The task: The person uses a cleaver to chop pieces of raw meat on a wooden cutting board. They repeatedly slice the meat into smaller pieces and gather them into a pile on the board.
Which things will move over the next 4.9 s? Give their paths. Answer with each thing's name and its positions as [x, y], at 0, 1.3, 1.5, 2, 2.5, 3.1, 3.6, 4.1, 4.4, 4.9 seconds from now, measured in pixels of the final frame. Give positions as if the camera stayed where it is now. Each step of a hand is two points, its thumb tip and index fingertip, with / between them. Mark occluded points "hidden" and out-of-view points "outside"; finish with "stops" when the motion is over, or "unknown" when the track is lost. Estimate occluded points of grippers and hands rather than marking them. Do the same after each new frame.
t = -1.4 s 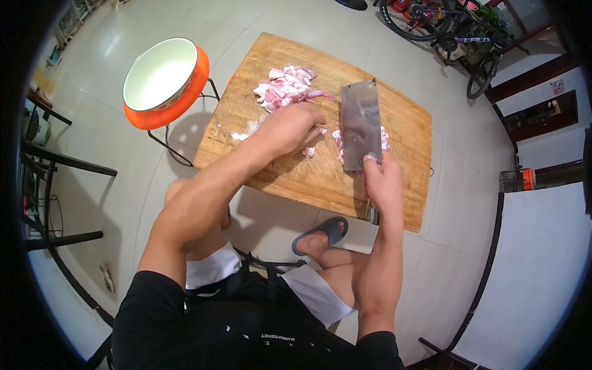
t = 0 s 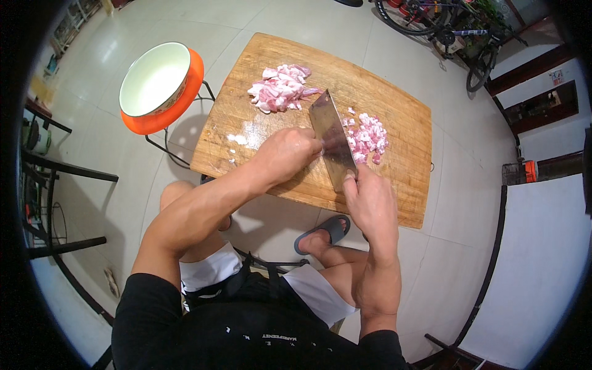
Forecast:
steel meat cleaver: [335, 145] [355, 133] [380, 124] [385, 127] [396, 128] [394, 128] [338, 137] [338, 144] [332, 152] [326, 142]
small piece of raw meat: [320, 152] [319, 145] [320, 138] hidden hidden hidden [313, 140] [312, 142] hidden hidden
left hand: [315, 156]/[311, 153] [317, 145]/[313, 140] [318, 136]/[315, 131] [341, 148]/[345, 141] [344, 145]/[346, 142] [352, 152]/[350, 146] [309, 139]/[305, 135] [309, 145]/[307, 139] stops
right hand: [353, 177]/[358, 182] [364, 152]/[361, 162] [386, 148]/[380, 154] [390, 152]/[386, 159] [399, 152]/[395, 158] [395, 151]/[391, 159] [354, 161]/[350, 164] [356, 173]/[361, 179] [350, 182]/[355, 188] [344, 171]/[351, 176]

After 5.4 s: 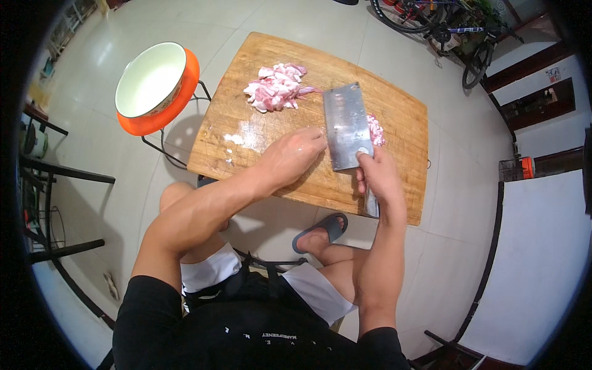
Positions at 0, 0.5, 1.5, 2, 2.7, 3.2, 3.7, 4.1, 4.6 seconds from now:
steel meat cleaver: [350, 133] [409, 130] [402, 129] [392, 128] [392, 128] [386, 127] [347, 135] [335, 143] [326, 122]
small piece of raw meat: hidden hidden hidden hidden [334, 116] [308, 132] [316, 138] [313, 140] hidden
left hand: [320, 152]/[317, 149] [351, 148]/[356, 139] [322, 126]/[325, 125] [329, 137]/[329, 134] [338, 120]/[338, 116] [294, 121]/[292, 116] [308, 140]/[308, 130] [311, 141]/[309, 135] [311, 143]/[309, 139]
right hand: [360, 153]/[355, 160] [410, 152]/[404, 156] [403, 151]/[397, 155] [395, 151]/[390, 159] [395, 151]/[390, 159] [390, 152]/[385, 160] [359, 164]/[358, 165] [353, 171]/[356, 176] [335, 155]/[342, 160]

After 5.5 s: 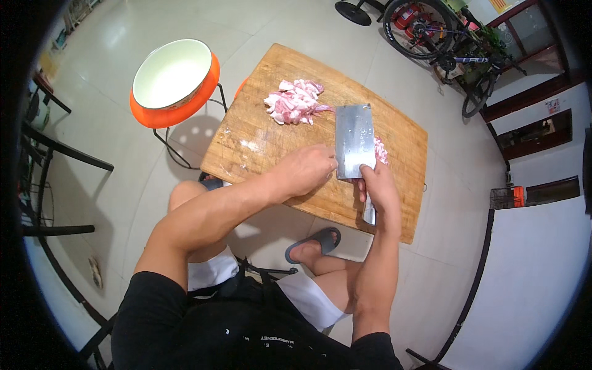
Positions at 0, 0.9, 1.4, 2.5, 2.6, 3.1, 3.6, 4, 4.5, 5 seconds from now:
steel meat cleaver: [355, 146] [373, 148] [382, 151] [381, 151] [379, 150] [338, 155] [365, 161] [378, 160] [379, 155] [358, 152]
strip of raw meat: hidden hidden hidden hidden hidden hidden [316, 107] [318, 106] [317, 124] [315, 146]
left hand: [327, 173]/[325, 171] [323, 154]/[323, 151] [336, 151]/[340, 144] [335, 139]/[338, 137] [329, 135]/[333, 134] [312, 109]/[312, 103] [302, 101]/[303, 92] [316, 112]/[314, 106] [320, 152]/[319, 148] [311, 152]/[307, 138]
right hand: [362, 166]/[357, 171] [378, 170]/[372, 172] [385, 171]/[380, 174] [382, 172]/[377, 177] [381, 172]/[376, 177] [345, 180]/[339, 180] [372, 180]/[366, 184] [384, 181]/[378, 184] [383, 178]/[376, 181] [368, 180]/[367, 183]

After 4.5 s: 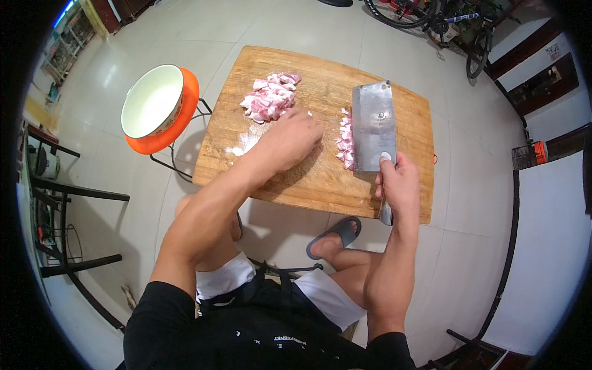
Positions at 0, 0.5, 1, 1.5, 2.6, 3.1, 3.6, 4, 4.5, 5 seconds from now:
steel meat cleaver: [375, 133] [350, 134] [351, 136] [355, 134] [333, 143] [339, 157] [334, 119] [334, 129] [324, 132] [337, 152]
strip of raw meat: [302, 115] [303, 137] [315, 146] [308, 138] [325, 152] [324, 153] [324, 157] [319, 150] stops
left hand: [312, 143]/[311, 139] [299, 144]/[293, 131] [311, 149]/[315, 137] [290, 135]/[290, 127] [317, 156]/[314, 153] [318, 154]/[315, 152] [318, 162]/[313, 159] [315, 157]/[311, 152] [315, 154]/[311, 152] [317, 153]/[315, 152]
right hand: [383, 157]/[377, 162] [366, 163]/[367, 166] [366, 163]/[365, 163] [371, 163]/[369, 163] [350, 171]/[357, 181] [352, 184]/[360, 196] [347, 140]/[350, 156] [350, 154]/[352, 167] [337, 158]/[347, 168] [348, 175]/[358, 189]

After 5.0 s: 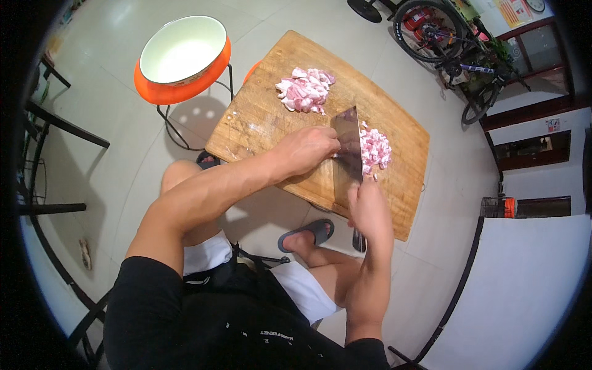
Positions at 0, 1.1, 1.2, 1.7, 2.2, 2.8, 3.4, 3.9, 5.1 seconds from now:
steel meat cleaver: [348, 159] [341, 160] [342, 158] [346, 164] [345, 146] [354, 125] [358, 135] [340, 151] [343, 126]
left hand: [330, 155]/[327, 154] [318, 163]/[318, 157] [318, 163]/[318, 157] [322, 162]/[322, 158] [325, 160]/[321, 157] [326, 160]/[321, 156] [323, 156]/[320, 151] [317, 155]/[316, 150] [322, 163]/[321, 158]
right hand: [353, 182]/[357, 197] [352, 188]/[354, 199] [351, 182]/[354, 196] [353, 188]/[354, 206] [351, 170]/[351, 189] [361, 142]/[355, 153] [364, 163]/[360, 171] [350, 179]/[349, 184] [351, 147]/[349, 162]

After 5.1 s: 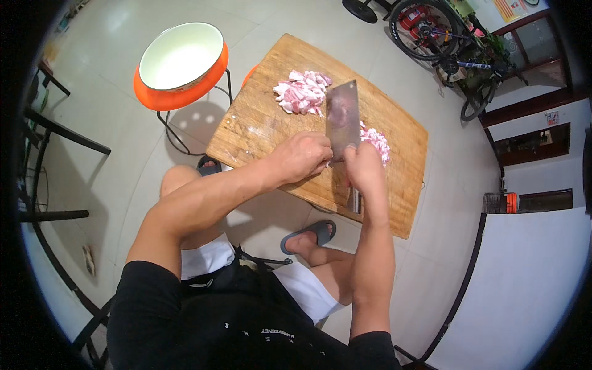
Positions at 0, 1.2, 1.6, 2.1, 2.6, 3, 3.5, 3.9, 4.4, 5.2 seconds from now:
steel meat cleaver: [343, 127] [337, 134] [346, 149] [346, 159] [340, 133] [358, 147] [350, 148] [349, 150] [349, 152] [347, 173]
strip of raw meat: [327, 163] [324, 147] [328, 153] [326, 151] [325, 153] [325, 154] [325, 150] [319, 146] [325, 158] [329, 162]
left hand: [322, 164]/[322, 158] [316, 156]/[315, 151] [325, 153]/[323, 146] [321, 153]/[319, 146] [323, 157]/[321, 152] [324, 155]/[321, 149] [324, 154]/[322, 148] [314, 153]/[310, 150] [321, 161]/[320, 154] [315, 161]/[318, 159]
right hand: [351, 147]/[349, 162] [341, 158]/[343, 173] [355, 171]/[353, 185] [355, 186]/[355, 194] [344, 159]/[348, 171] [362, 167]/[358, 175] [354, 176]/[355, 183] [356, 174]/[352, 184] [359, 177]/[358, 184] [356, 204]/[358, 214]

